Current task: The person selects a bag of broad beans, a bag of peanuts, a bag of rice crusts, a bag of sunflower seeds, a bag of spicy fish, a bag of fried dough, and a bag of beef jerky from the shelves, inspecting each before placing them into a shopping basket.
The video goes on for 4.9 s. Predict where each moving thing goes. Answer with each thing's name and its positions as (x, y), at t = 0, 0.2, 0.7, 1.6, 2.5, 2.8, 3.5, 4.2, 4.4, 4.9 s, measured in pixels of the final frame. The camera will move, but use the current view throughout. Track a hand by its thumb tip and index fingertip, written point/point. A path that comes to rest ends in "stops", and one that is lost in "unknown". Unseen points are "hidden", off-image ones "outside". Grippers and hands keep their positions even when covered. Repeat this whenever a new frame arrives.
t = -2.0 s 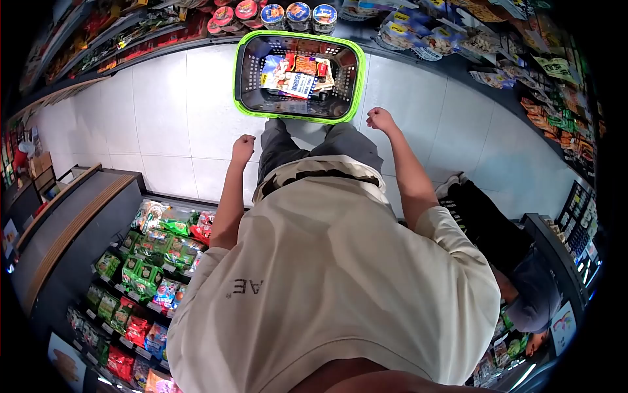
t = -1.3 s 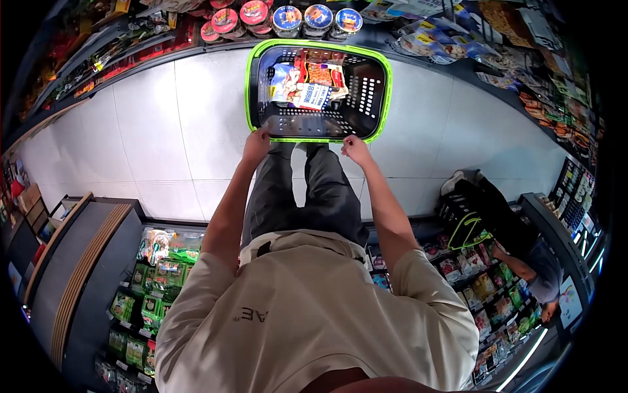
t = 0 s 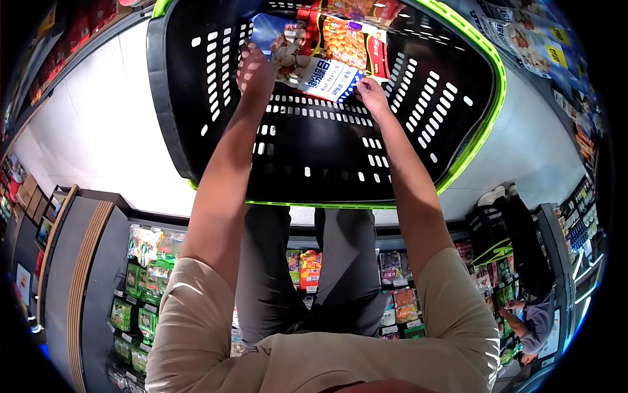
blue and white broad bean bag: (304, 62) (305, 57) (321, 85) (503, 382) hidden hidden hidden (571, 73) (556, 48) (515, 9)
left hand: (260, 56)/(247, 45) (262, 51)/(254, 48) (289, 110)/(289, 105) outside unknown
right hand: (356, 84)/(356, 81) (356, 86)/(353, 84) (328, 144)/(343, 118) outside unknown

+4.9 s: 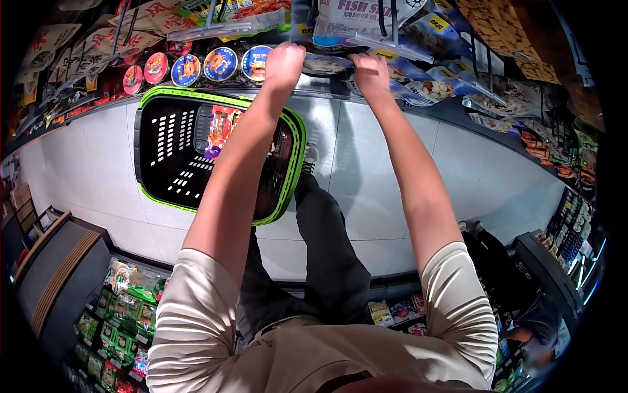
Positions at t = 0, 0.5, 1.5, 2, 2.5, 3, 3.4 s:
left hand: (296, 56)/(297, 55) (280, 125)/(281, 111) (145, 267)/(151, 264) (154, 273)/(160, 270) (157, 276)/(163, 273) (166, 265)/(172, 260) (173, 208)/(179, 203)
right hand: (360, 65)/(351, 58) (361, 99)/(364, 84) (287, 276)/(289, 271) (290, 281)/(291, 275) (297, 271)/(297, 269) (285, 249)/(287, 245) (243, 181)/(244, 176)

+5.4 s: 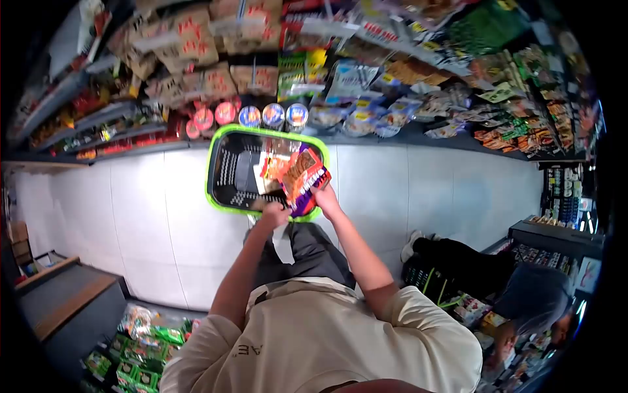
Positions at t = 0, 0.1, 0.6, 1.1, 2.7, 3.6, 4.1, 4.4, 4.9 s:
red and purple spicy fish bag: (304, 180) (314, 178) (353, 213) (374, 149) (413, 137) (401, 141) (392, 135) (406, 126) (472, 148)
left hand: (291, 213)/(283, 214) (293, 208)/(283, 199) (351, 214)/(354, 195) (354, 97)/(358, 98) (368, 134)/(373, 128) (357, 142)/(365, 130) (348, 125)/(356, 121) (374, 124)/(377, 122) (453, 183)/(446, 173)
right hand: (312, 188)/(314, 175) (327, 188)/(329, 174) (384, 213)/(381, 202) (458, 163)/(448, 138) (470, 170)/(454, 144) (460, 174)/(446, 146) (443, 164)/(429, 143) (447, 154)/(434, 138) (500, 166)/(491, 154)

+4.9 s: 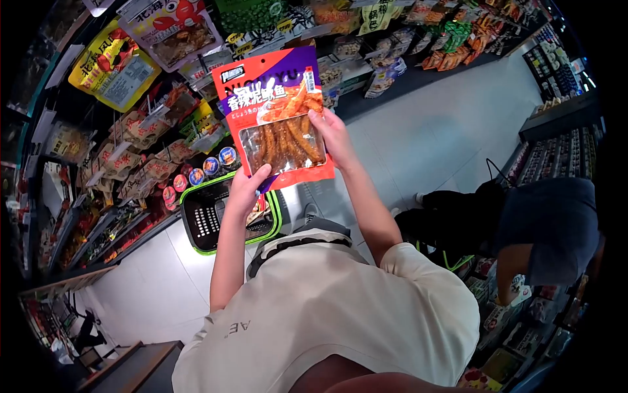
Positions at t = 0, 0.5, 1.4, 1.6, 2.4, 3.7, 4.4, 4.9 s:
red and purple spicy fish bag: (276, 120) (291, 121) (224, 151) (218, 143) (199, 138) (189, 135) stops
left hand: (267, 165)/(268, 158) (282, 177)/(279, 161) (186, 176)/(190, 166) (172, 158)/(168, 149) (141, 139)/(138, 127) (151, 127)/(153, 121) stops
right hand: (313, 111)/(302, 107) (318, 118)/(310, 112) (220, 151)/(222, 145) (214, 141)/(218, 135) (195, 127)/(197, 123) unknown

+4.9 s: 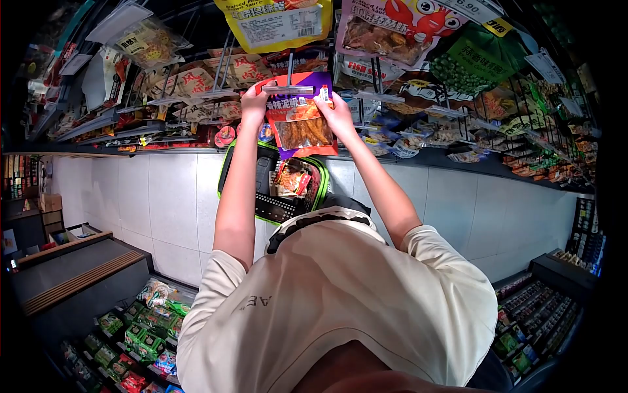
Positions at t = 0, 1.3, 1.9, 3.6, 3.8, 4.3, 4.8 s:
red and purple spicy fish bag: (299, 116) (304, 79) stops
red and yellow peanut bag: (293, 182) (293, 182) (293, 182) hidden (287, 185) (287, 190) (227, 192)
left hand: (271, 84)/(273, 82) (245, 211)/(247, 213) (232, 231)/(234, 233) unknown
right hand: (318, 100)/(318, 96) (321, 199)/(327, 192) (326, 243)/(329, 243) unknown

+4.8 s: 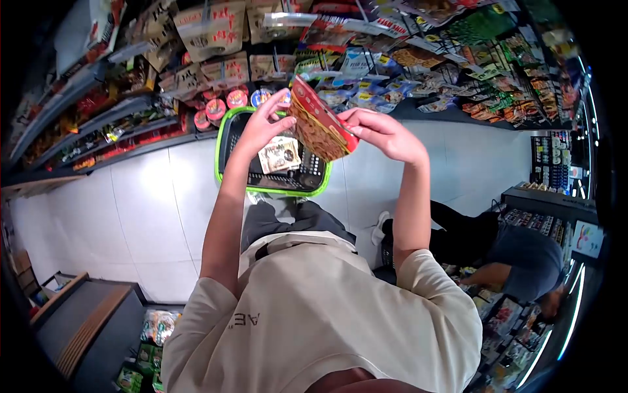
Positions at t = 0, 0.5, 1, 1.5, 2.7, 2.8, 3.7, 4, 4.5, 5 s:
red and yellow peanut bag: (322, 122) (396, 134) (424, 107) (410, 124) (388, 150) (395, 148) (412, 143) (412, 155) (428, 163) (470, 166)
left hand: (293, 122)/(285, 95) (351, 91)/(364, 86) (394, 75)/(396, 68) (382, 102)/(382, 97) (367, 133)/(366, 128) (372, 132)/(371, 127) (390, 145)/(386, 134) (388, 154)/(386, 143) (405, 166)/(398, 156) (452, 170)/(445, 163)
right hand: (355, 130)/(347, 131) (471, 98)/(448, 83) (446, 112)/(433, 97) (423, 125)/(410, 113) (399, 145)/(388, 136) (404, 143)/(394, 135) (422, 144)/(411, 135) (418, 158)/(409, 148) (430, 167)/(423, 157) (467, 168)/(460, 163)

